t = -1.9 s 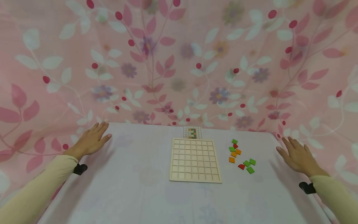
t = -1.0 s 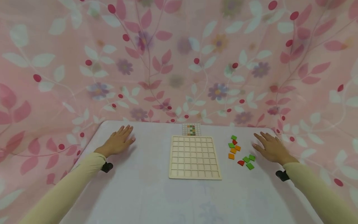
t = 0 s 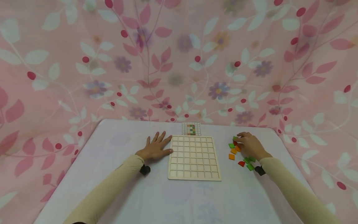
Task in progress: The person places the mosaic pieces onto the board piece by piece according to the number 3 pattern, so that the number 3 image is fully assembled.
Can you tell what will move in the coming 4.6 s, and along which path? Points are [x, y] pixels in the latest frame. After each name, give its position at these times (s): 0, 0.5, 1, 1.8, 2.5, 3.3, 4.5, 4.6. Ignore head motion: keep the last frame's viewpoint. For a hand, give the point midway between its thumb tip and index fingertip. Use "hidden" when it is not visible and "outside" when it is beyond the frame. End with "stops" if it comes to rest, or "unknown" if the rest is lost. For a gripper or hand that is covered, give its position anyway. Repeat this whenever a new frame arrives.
red quarter-circle mosaic tile: [235, 143] [235, 144] [235, 144] [232, 142] [216, 139] [202, 142] [198, 143] [198, 144]
right hand: [235, 144] [235, 147] [233, 147] [233, 144] [217, 141] [202, 143] [199, 146] [199, 146]

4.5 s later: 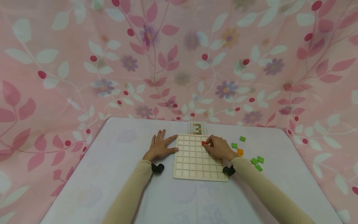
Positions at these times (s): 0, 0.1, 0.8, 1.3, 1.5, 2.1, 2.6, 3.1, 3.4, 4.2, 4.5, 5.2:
green square mosaic tile: [234, 146] [234, 146] [234, 146] [234, 146] [234, 146] [234, 146] [234, 145] [233, 143] [228, 141] [209, 140] [203, 142] [198, 143]
right hand: [204, 146] [205, 146] [207, 143] [232, 141] [239, 143] [235, 147] [235, 147] [234, 145] [230, 143] [210, 141] [203, 143] [199, 145]

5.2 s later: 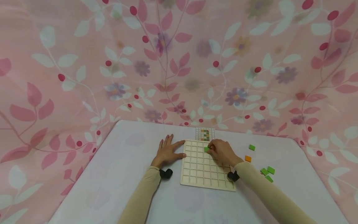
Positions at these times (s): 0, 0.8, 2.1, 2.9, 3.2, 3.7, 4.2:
right hand: [207, 151] [206, 152] [214, 149] [252, 156] [260, 158] [262, 163] [261, 170]

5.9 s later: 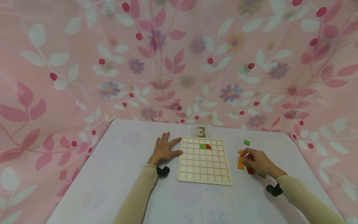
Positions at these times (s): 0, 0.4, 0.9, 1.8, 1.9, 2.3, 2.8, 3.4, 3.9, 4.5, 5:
orange square mosaic tile: [241, 160] [236, 156] [224, 153] [208, 148] [208, 147] [201, 146] [197, 147] stops
right hand: [241, 161] [236, 156] [223, 152] [207, 146] [206, 145] [200, 144] [196, 145] stops

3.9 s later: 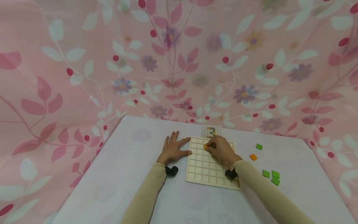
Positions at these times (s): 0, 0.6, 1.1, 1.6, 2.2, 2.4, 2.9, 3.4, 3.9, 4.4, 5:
right hand: [204, 149] [205, 148] [206, 147] [205, 148] [214, 147] [214, 147] [234, 146] [256, 161] [263, 169] [265, 173] [266, 171]

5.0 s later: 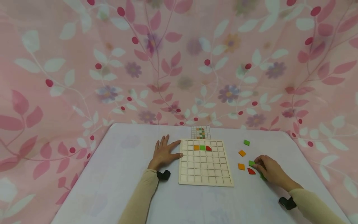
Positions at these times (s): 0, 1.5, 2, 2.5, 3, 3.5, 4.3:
green square mosaic tile: [252, 164] [221, 153] [214, 154] [210, 156] stops
right hand: [254, 166] [224, 154] [216, 156] [212, 157] [209, 156] stops

